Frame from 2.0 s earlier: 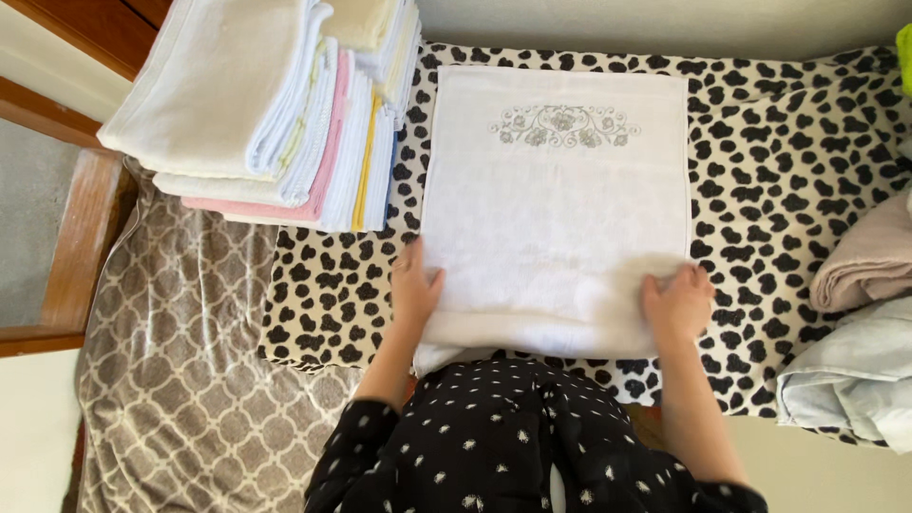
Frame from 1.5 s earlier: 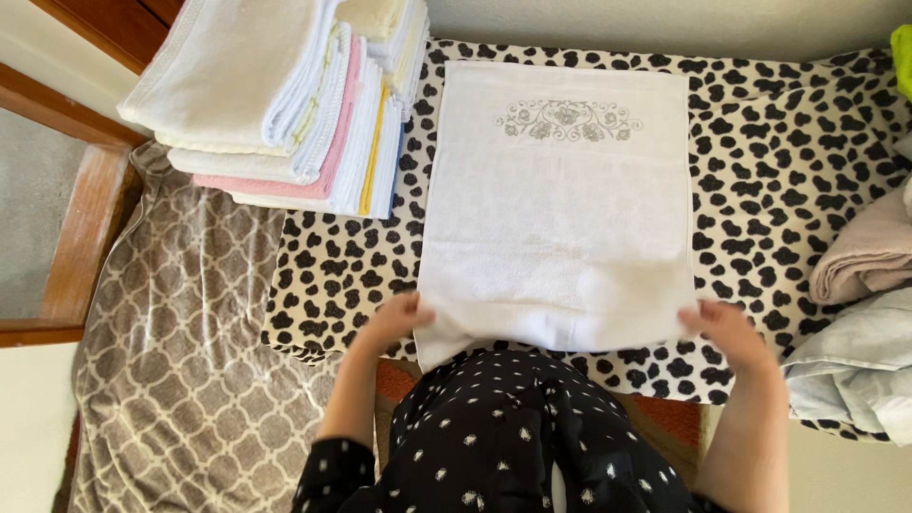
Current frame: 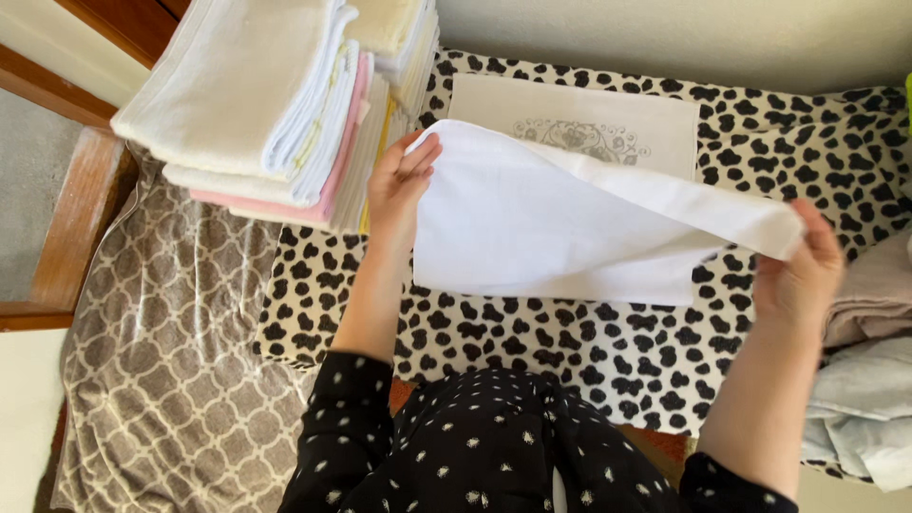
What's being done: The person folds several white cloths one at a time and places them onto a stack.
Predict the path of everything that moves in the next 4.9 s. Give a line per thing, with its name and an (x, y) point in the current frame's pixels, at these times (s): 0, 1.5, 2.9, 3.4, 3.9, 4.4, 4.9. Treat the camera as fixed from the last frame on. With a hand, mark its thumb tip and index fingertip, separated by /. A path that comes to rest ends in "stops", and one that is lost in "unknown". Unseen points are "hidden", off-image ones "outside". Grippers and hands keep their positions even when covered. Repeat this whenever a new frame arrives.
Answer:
white cloth with gray floral embroidery: (559, 228) (562, 211) (575, 196) (566, 206) stops
left hand: (426, 178)/(420, 139) (471, 86)/(461, 86) (429, 253)/(420, 264) (450, 270)/(439, 252) (538, 247)/(538, 210) (539, 170)/(533, 133) (490, 132)/(474, 104)
right hand: (775, 218)/(793, 208) (699, 128)/(703, 133) (708, 294)/(715, 308) (648, 302)/(662, 287) (535, 242)/(558, 205) (537, 165)/(557, 135) (634, 143)/(672, 124)

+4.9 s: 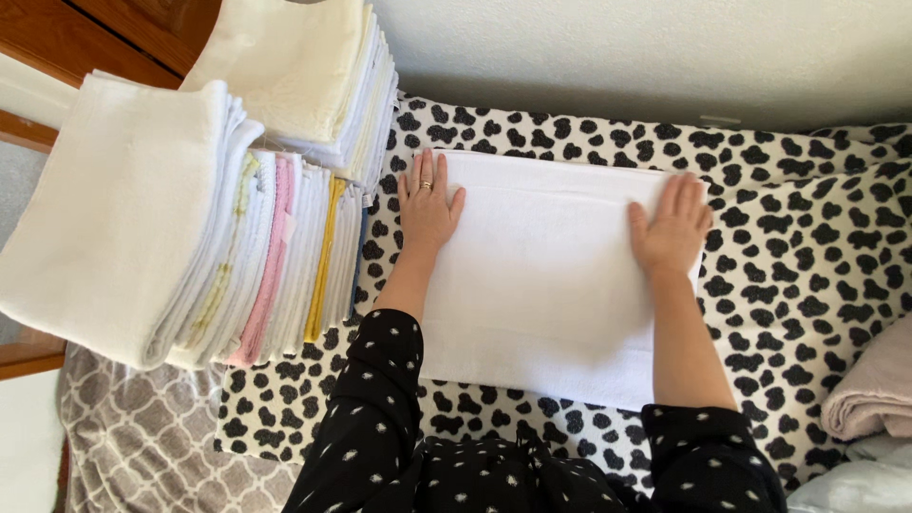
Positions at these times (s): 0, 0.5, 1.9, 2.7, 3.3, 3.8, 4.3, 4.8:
white cloth with gray floral embroidery: (550, 274) (550, 274) (553, 276) (557, 291) (556, 271) stops
left hand: (462, 192)/(441, 159) (490, 289)/(465, 254) (400, 348)/(388, 331) (393, 258)/(397, 239) (468, 241)/(456, 207) (501, 255)/(493, 217) (466, 243)/(446, 213) (636, 297)/(639, 256)
right hand: (626, 204)/(670, 177) (530, 296)/(564, 258) (684, 387)/(709, 375) (742, 323)/(748, 290) (642, 264)/(682, 238) (522, 269)/(547, 228) (659, 264)/(704, 238) (662, 266)/(706, 239)

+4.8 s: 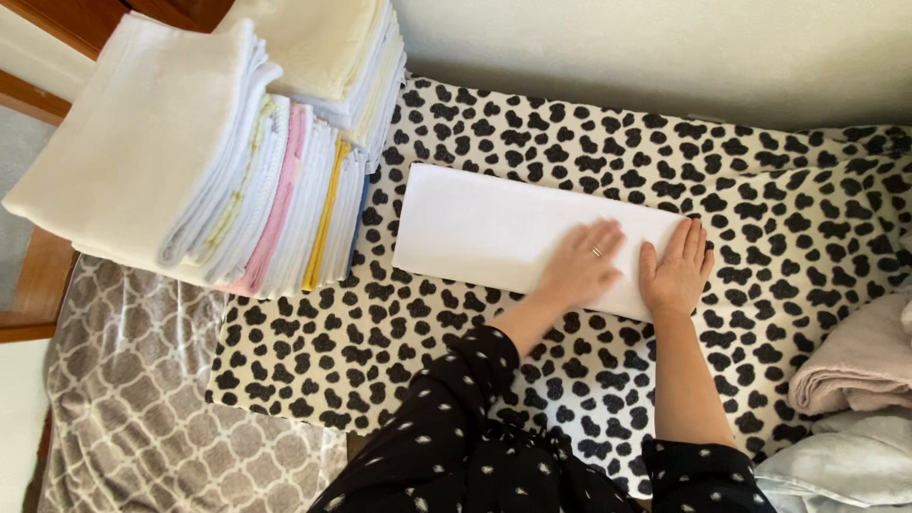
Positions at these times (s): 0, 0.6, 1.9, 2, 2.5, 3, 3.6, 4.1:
white cloth with gray floral embroidery: (547, 241) (547, 241) (547, 241) (547, 241) (536, 243) (537, 247) (557, 129) (534, 230)
left hand: (618, 274)/(622, 234) (446, 216)/(423, 184) (411, 249)/(392, 225) (409, 266)/(389, 240) (503, 284)/(500, 285) (507, 279)/(506, 272) (502, 182)/(495, 152) (496, 245)/(484, 251)
right hand: (643, 246)/(685, 223) (640, 241)/(682, 219) (668, 288)/(703, 274) (662, 276)/(693, 258) (522, 198)/(537, 179) (539, 200)/(554, 189) (626, 168)/(645, 147) (570, 248)/(592, 243)

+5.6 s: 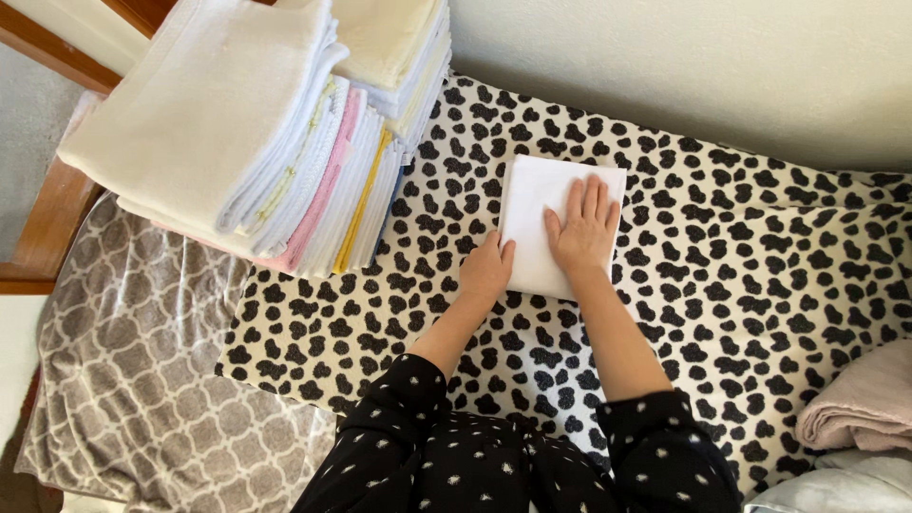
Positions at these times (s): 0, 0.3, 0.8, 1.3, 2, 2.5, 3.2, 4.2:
white cloth with gray floral embroidery: (561, 227) (562, 227) (561, 227) (559, 192) outside (377, 5) outside (377, 17)
left hand: (512, 242)/(500, 249) (507, 252)/(493, 254) (436, 252)/(435, 250) (417, 247)/(416, 234) stops
right hand: (543, 212)/(574, 184) (568, 249)/(616, 230) (583, 225)/(593, 224) (573, 183)/(592, 157) outside (398, 17)/(415, 18) (399, 4)/outside (461, 248)/(477, 212)

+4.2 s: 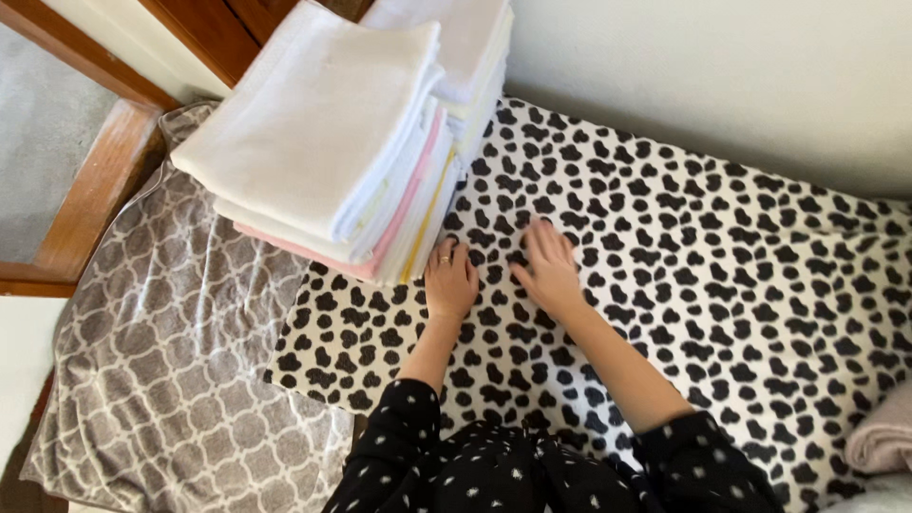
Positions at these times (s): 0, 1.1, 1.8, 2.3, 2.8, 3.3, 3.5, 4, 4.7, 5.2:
white cloth with pink embroidery: hidden hidden hidden hidden hidden (686, 424) (660, 353) (627, 311) (582, 314) (587, 323)
left hand: (466, 261)/(465, 247) (484, 296)/(470, 266) (480, 293)/(469, 264) (475, 310)/(468, 285) (504, 329)/(515, 322) (693, 389)/(697, 349) (603, 300)/(648, 269) (676, 467)/(707, 440) (483, 268)/(467, 249) (464, 258)/(463, 252)
right hand: (512, 261)/(527, 227) (667, 335)/(707, 324) unknown

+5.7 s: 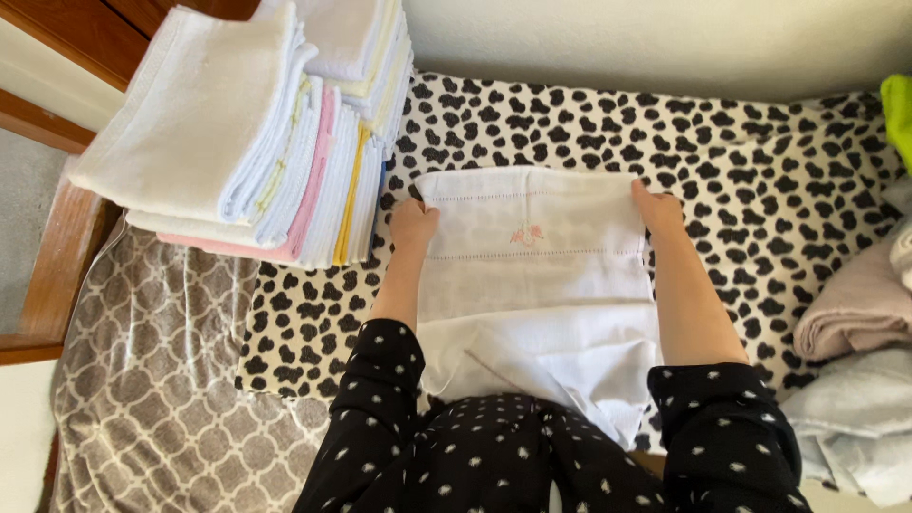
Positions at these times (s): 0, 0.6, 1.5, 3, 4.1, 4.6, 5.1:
white cloth with pink embroidery: (536, 292) (560, 246) (549, 257) (542, 252) (542, 252) (542, 258) (545, 262)
left hand: (433, 214)/(426, 216) (463, 85)/(461, 87) (433, 297)/(428, 303) (508, 192)/(493, 159) (473, 224)/(452, 194) (467, 320)/(464, 305) (480, 365)/(482, 346)
right hand: (635, 181)/(647, 200) (697, 105)/(697, 115) (662, 319)/(675, 314) (515, 199)/(537, 164) (607, 225)/(648, 208) (646, 313)/(660, 303) (632, 395)/(632, 382)

